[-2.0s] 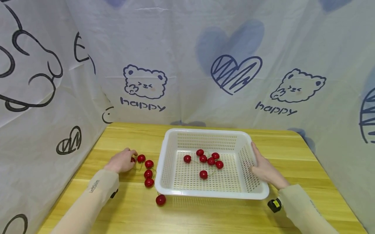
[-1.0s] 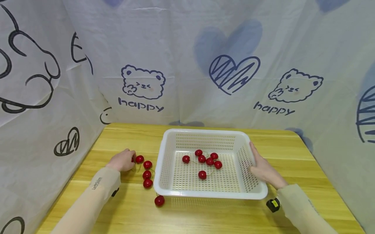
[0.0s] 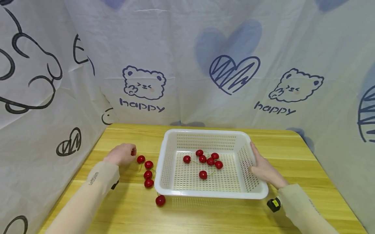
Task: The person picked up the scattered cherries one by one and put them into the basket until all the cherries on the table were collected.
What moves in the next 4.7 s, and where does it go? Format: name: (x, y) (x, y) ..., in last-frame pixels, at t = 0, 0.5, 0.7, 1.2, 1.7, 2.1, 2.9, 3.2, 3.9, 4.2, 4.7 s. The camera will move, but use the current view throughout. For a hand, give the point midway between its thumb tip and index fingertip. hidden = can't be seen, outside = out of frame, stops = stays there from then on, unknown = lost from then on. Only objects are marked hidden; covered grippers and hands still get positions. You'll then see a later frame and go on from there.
red cherry: (134, 152) (138, 139) (144, 133) (169, 124) (191, 132) (201, 141) (198, 151) hidden hidden hidden (187, 156)
left hand: (136, 155) (141, 144) (148, 138) (171, 131) (190, 138) (197, 148) (195, 156) (194, 156) (194, 155) (195, 152) (184, 143)

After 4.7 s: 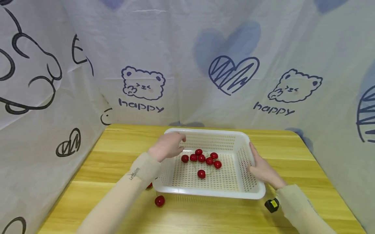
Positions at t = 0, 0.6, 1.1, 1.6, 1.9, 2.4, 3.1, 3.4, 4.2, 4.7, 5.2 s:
white plastic basket: (209, 164) (207, 164) (199, 163) (196, 162) (194, 162) (190, 161) (186, 160) stops
red cherry: hidden hidden hidden (248, 166) (246, 162) (251, 164) (253, 164) (253, 165) (255, 163) (254, 162) (254, 154)
left hand: (183, 144) (164, 146) (159, 148) (156, 148) (155, 148) (152, 147) (149, 146) (151, 148) (151, 151) stops
right hand: (244, 153) (256, 148) (258, 157) (243, 162) (240, 165) (245, 166) (245, 160) (243, 161) (246, 163) (245, 160) (245, 151)

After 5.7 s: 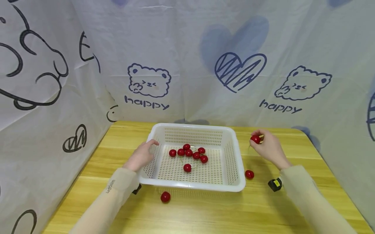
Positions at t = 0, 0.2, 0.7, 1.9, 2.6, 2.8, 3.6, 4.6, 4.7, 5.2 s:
red cherry: (255, 139) (249, 134) (223, 124) (192, 144) (193, 148) stops
right hand: (247, 138) (241, 132) (217, 124) (188, 144) (190, 145) (191, 145) (206, 131) (248, 152) (248, 154) (247, 167)

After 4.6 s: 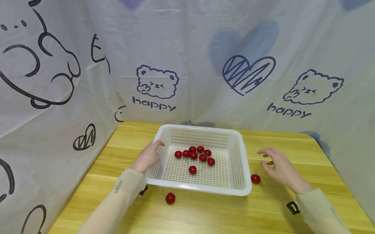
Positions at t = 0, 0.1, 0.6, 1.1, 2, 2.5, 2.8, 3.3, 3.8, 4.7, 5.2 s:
white plastic basket: (197, 160) (198, 160) (197, 160) (198, 160) (198, 160) (198, 160) (198, 160) (197, 160) (197, 160) (208, 161) (216, 161)
red cherry: (255, 179) (255, 179) (255, 179) (256, 178) (256, 180) (257, 179) (258, 180) (260, 182) (262, 178) (270, 156) (264, 145)
left hand: (162, 149) (161, 149) (162, 149) (161, 150) (161, 150) (161, 150) (161, 150) (162, 149) (161, 149) (170, 149) (176, 149)
right hand: (254, 156) (254, 158) (253, 170) (248, 175) (246, 178) (247, 179) (248, 179) (249, 179) (251, 176) (260, 154) (254, 144)

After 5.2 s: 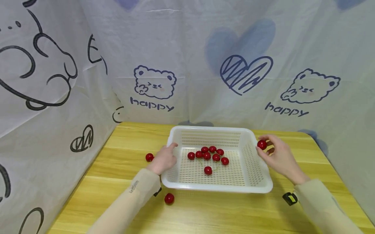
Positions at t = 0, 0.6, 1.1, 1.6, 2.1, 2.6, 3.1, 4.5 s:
white plastic basket: (214, 161) (221, 160) stops
red cherry: (262, 144) (243, 135) (228, 132) (213, 142) (210, 155) (206, 160) (206, 162) (210, 161)
right hand: (253, 143) (236, 135) (221, 134) (207, 144) (204, 156) (202, 161) (203, 163) (210, 151)

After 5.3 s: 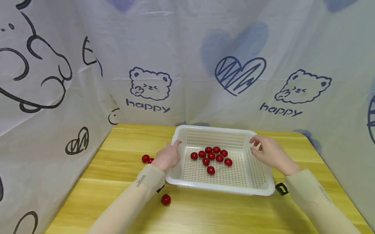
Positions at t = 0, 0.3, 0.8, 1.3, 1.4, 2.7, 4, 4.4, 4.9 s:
red cherry: hidden hidden (150, 182) (150, 182) (150, 182) (149, 183) (146, 188) (143, 189) (143, 180)
left hand: (180, 145) (176, 136) (156, 147) (155, 167) (156, 171) (154, 182) (148, 188) (144, 191) (144, 181)
right hand: (247, 145) (258, 147) (257, 152) (254, 152) stops

